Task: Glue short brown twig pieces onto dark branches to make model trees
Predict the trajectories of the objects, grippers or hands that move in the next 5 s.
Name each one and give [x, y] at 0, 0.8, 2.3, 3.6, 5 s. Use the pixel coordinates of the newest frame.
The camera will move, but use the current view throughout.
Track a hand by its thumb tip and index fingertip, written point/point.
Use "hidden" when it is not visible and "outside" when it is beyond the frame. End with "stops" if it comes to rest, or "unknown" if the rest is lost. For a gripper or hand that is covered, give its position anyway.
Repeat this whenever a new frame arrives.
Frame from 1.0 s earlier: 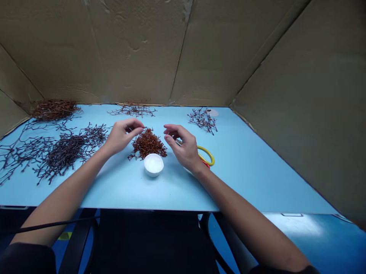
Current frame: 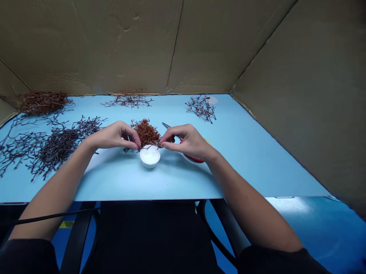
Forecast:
left hand: [139, 149]/[140, 148] [138, 139]/[138, 139] [137, 125]/[136, 121] [141, 142]/[146, 132] [140, 138]/[138, 140]

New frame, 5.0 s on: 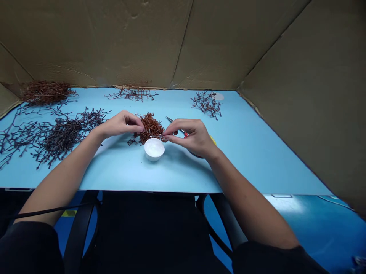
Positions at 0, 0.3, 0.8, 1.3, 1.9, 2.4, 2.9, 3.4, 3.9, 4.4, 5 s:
dark forked branch: [154, 136] [152, 139] [155, 132] [170, 103] [171, 101] [165, 110] [152, 101] [153, 88] [161, 47] [160, 52] [154, 59]
short brown twig piece: hidden hidden hidden hidden hidden hidden hidden hidden [150, 71] [155, 65] [154, 69]
left hand: [145, 131]/[143, 133] [144, 132]/[142, 135] [147, 122]/[144, 124] [142, 133]/[141, 130] [141, 123]/[141, 127] [145, 116]/[145, 121] [147, 112]/[146, 118] [149, 106]/[144, 116] [156, 59]/[150, 74] [164, 56]/[164, 66] [161, 63]/[163, 66]
right hand: [163, 136]/[164, 137] [161, 142]/[161, 144] [164, 131]/[162, 133] [185, 108]/[185, 110] [174, 108]/[175, 114] [172, 119]/[173, 121] [158, 107]/[160, 110] [159, 94]/[160, 97] [167, 54]/[169, 59] [168, 60]/[172, 58] [165, 67]/[168, 62]

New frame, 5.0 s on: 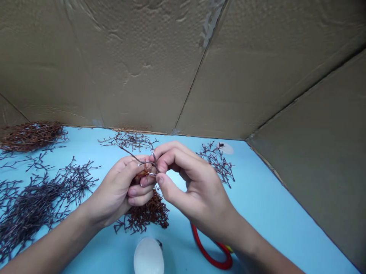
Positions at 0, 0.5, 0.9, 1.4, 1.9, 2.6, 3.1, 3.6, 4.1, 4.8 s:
dark forked branch: [143, 161] [139, 160] [148, 152] [148, 149] [151, 144] [163, 166] [161, 162] [160, 159] [166, 146] [163, 154]
short brown twig piece: [143, 174] [147, 169] [152, 161] [153, 157] [159, 149] [177, 162] [175, 160] [173, 158] [175, 152] [175, 158]
short brown twig piece: hidden hidden hidden hidden hidden [144, 166] [145, 165] [149, 160] [165, 135] [159, 139]
left hand: [153, 160]/[155, 174] [154, 160]/[145, 172] [144, 149]/[142, 164] [143, 149]/[140, 161] [135, 137]/[131, 154] [156, 159]/[150, 173] [156, 160]/[151, 176] [149, 148]/[150, 170] [154, 157]/[145, 148] [153, 163]/[141, 138]
right hand: [159, 173]/[161, 178] [156, 170]/[157, 177] [160, 162]/[162, 168] [156, 158]/[160, 163] [169, 153]/[167, 157] [179, 188]/[167, 189] unknown

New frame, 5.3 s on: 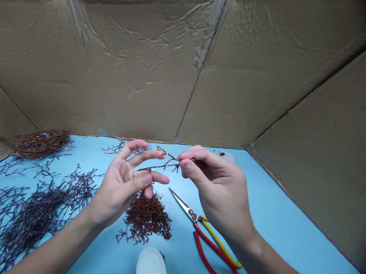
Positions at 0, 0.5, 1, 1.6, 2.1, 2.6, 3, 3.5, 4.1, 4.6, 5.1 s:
dark forked branch: [164, 164] [163, 165] [163, 165] [163, 164] [163, 167] [165, 170] [165, 170] [189, 145] [185, 150] [167, 158] [164, 169]
short brown twig piece: [176, 167] [175, 170] [174, 169] [174, 167] [174, 169] [174, 172] [175, 175] hidden hidden hidden hidden
short brown twig piece: [161, 149] [159, 151] [158, 152] [160, 152] [160, 154] [160, 159] [161, 159] [203, 134] [202, 140] [182, 150] [177, 163]
short brown twig piece: hidden hidden hidden hidden hidden hidden hidden [148, 173] [149, 171] [156, 175] [157, 173]
left hand: [158, 172]/[148, 146] [157, 175]/[148, 151] [156, 174]/[148, 151] [161, 172]/[149, 166] [165, 173]/[154, 171] [167, 178]/[157, 176] [164, 178]/[151, 172] [161, 170]/[146, 165] [161, 172]/[147, 174] [163, 176]/[157, 176] [162, 174]/[157, 178]
right hand: [178, 156]/[177, 161] [178, 158]/[176, 163] [176, 157]/[175, 163] [180, 158]/[177, 163] [179, 159]/[177, 166] [177, 160]/[177, 166] [173, 161]/[177, 170] [194, 147]/[199, 153] [187, 151]/[195, 156] [176, 163]/[175, 162] [175, 171]/[175, 175]

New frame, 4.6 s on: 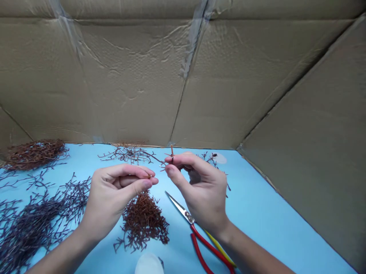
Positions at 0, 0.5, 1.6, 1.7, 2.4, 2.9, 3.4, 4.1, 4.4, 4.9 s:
dark forked branch: [158, 160] [156, 171] [154, 174] [153, 174] [167, 155] [161, 160] [155, 169] [147, 187] stops
short brown twig piece: [172, 152] [167, 164] [164, 175] [164, 174] [179, 149] [171, 155] [165, 162] [161, 174] stops
short brown twig piece: [149, 177] [149, 174] [148, 179] [148, 180] [169, 158] [165, 164] hidden hidden hidden hidden
short brown twig piece: hidden hidden hidden hidden hidden hidden [137, 169] [138, 186] stops
left hand: [155, 177]/[149, 177] [154, 175]/[149, 179] [155, 181]/[147, 180] [154, 181]/[148, 180] [133, 193]/[139, 187] [129, 184]/[129, 187] [145, 171]/[138, 176] [136, 188]/[132, 184] [137, 187]/[133, 182] [137, 190]/[132, 185]
right hand: [167, 164]/[165, 163] [166, 172]/[165, 175] [159, 177]/[158, 183] [159, 177]/[158, 183] [172, 154]/[178, 165] [166, 161]/[175, 171] [161, 167]/[170, 179] [155, 184]/[161, 190] stops

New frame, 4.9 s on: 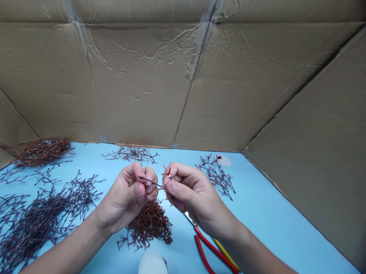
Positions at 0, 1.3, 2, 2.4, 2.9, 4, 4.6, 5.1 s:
dark forked branch: [154, 183] [148, 192] [148, 198] [153, 199] [202, 163] hidden hidden hidden
short brown twig piece: [168, 172] [159, 178] [157, 179] [158, 180] [210, 159] hidden hidden hidden
short brown twig piece: [146, 183] [142, 190] hidden hidden hidden hidden hidden hidden
left hand: [146, 186]/[140, 182] [144, 194]/[135, 191] [137, 202]/[133, 195] [142, 206]/[139, 195] [137, 161]/[134, 147] [125, 214]/[122, 181] [109, 182]/[105, 176] [92, 173]/[89, 196]
right hand: [161, 181]/[167, 187] [156, 187]/[161, 191] [152, 194]/[161, 194] [153, 197]/[161, 197] [205, 169]/[204, 169] [178, 198]/[175, 189] [165, 197]/[160, 192] [160, 199]/[158, 194]

